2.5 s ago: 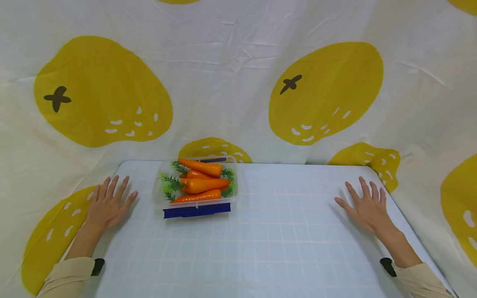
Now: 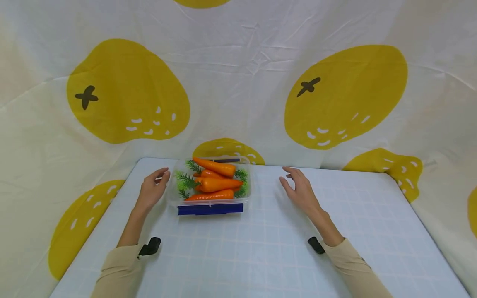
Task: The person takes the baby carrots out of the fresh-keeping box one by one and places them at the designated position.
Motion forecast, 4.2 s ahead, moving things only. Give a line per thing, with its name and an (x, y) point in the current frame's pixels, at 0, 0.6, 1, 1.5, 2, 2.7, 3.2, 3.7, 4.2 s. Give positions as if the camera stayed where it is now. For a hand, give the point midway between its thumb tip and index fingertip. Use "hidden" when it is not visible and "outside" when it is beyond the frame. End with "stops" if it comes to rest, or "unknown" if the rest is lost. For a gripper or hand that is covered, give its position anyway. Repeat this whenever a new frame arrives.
clear plastic box with blue latches: (211, 185) (211, 185) (211, 185) (210, 186) (211, 189) (218, 195) (224, 200) (229, 205) (236, 209)
left hand: (165, 171) (169, 173) (169, 173) (170, 173) (171, 175) (177, 179) (182, 183) (187, 187) (193, 190)
right hand: (282, 175) (257, 175) (251, 176) (250, 177) (253, 180) (260, 187) (267, 193) (273, 200) (281, 204)

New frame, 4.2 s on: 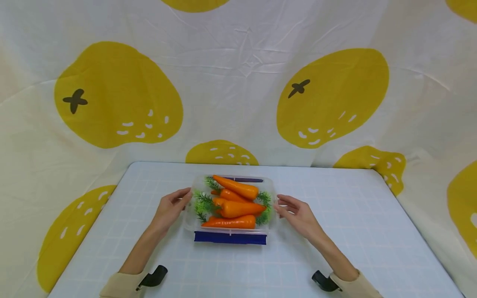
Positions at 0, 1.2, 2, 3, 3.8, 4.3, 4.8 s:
orange carrot with green leaves: (239, 209) (239, 209) (243, 206) (246, 194) (271, 178) (287, 181) (293, 188)
left hand: (188, 193) (195, 183) stops
right hand: (275, 203) (255, 198) (239, 210) (241, 200) (268, 176) (287, 178) (294, 185)

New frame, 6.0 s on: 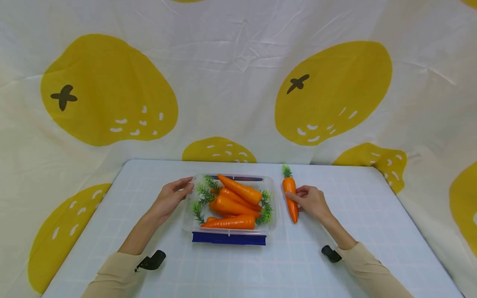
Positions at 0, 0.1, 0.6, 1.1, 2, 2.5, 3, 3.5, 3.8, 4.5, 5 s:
orange carrot with green leaves: (243, 190) (243, 190) (243, 190) (243, 190) (243, 190) (243, 190) (246, 185) (262, 174) (270, 171) (298, 178) (310, 190)
right hand: (292, 195) (292, 195) (293, 185) (278, 177) (245, 190) (245, 196) (249, 191) (264, 179) (274, 176) (302, 183) (314, 194)

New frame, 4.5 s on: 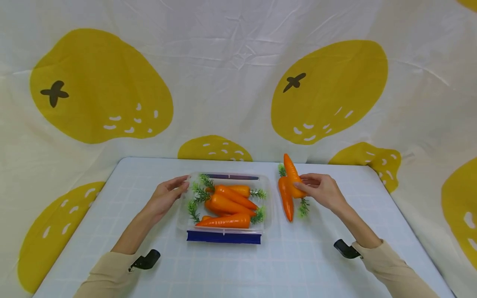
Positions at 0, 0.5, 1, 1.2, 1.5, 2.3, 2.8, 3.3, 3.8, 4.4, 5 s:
orange carrot with green leaves: (293, 177) (305, 190) (306, 194) (304, 195) (305, 195) (313, 196) stops
ridged dark orange carrot with green leaves: (227, 221) (227, 221) (227, 221) (227, 221) (227, 221) (227, 221) (227, 221) (227, 221) (227, 221) (230, 220) (236, 206)
right hand: (298, 182) (309, 193) (310, 198) (309, 198) (310, 195) (293, 185) (265, 188) (246, 204) (237, 220) (237, 222) (244, 210)

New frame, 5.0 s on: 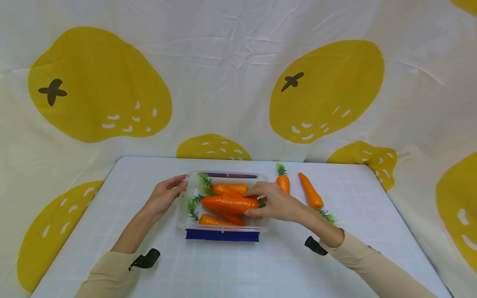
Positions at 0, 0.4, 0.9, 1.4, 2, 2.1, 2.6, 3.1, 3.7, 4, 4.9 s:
ridged dark orange carrot with green leaves: (235, 204) (248, 182) (274, 167) (297, 168) (321, 171) (323, 173) (327, 182) (322, 190) stops
right hand: (243, 208) (257, 191) (282, 178) (305, 178) (329, 182) (331, 183) (335, 192) (331, 197) (332, 193) (330, 188) (297, 180)

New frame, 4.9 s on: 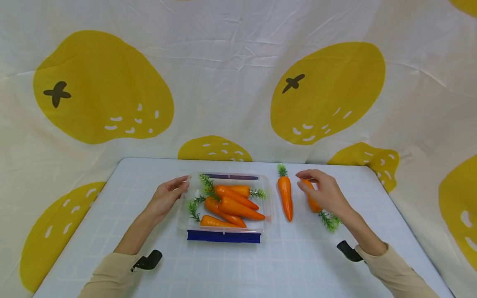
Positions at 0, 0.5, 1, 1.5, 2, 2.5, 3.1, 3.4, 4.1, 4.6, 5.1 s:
thick orange carrot with green leaves: (239, 209) (239, 209) (239, 209) (239, 209) (236, 208) (237, 206) (249, 196) (260, 186) (291, 176) (316, 182) (337, 189)
right hand: (298, 181) (266, 187) (241, 195) (228, 205) (223, 208) (225, 205) (242, 186) (258, 172) (296, 161) (324, 166) (347, 174)

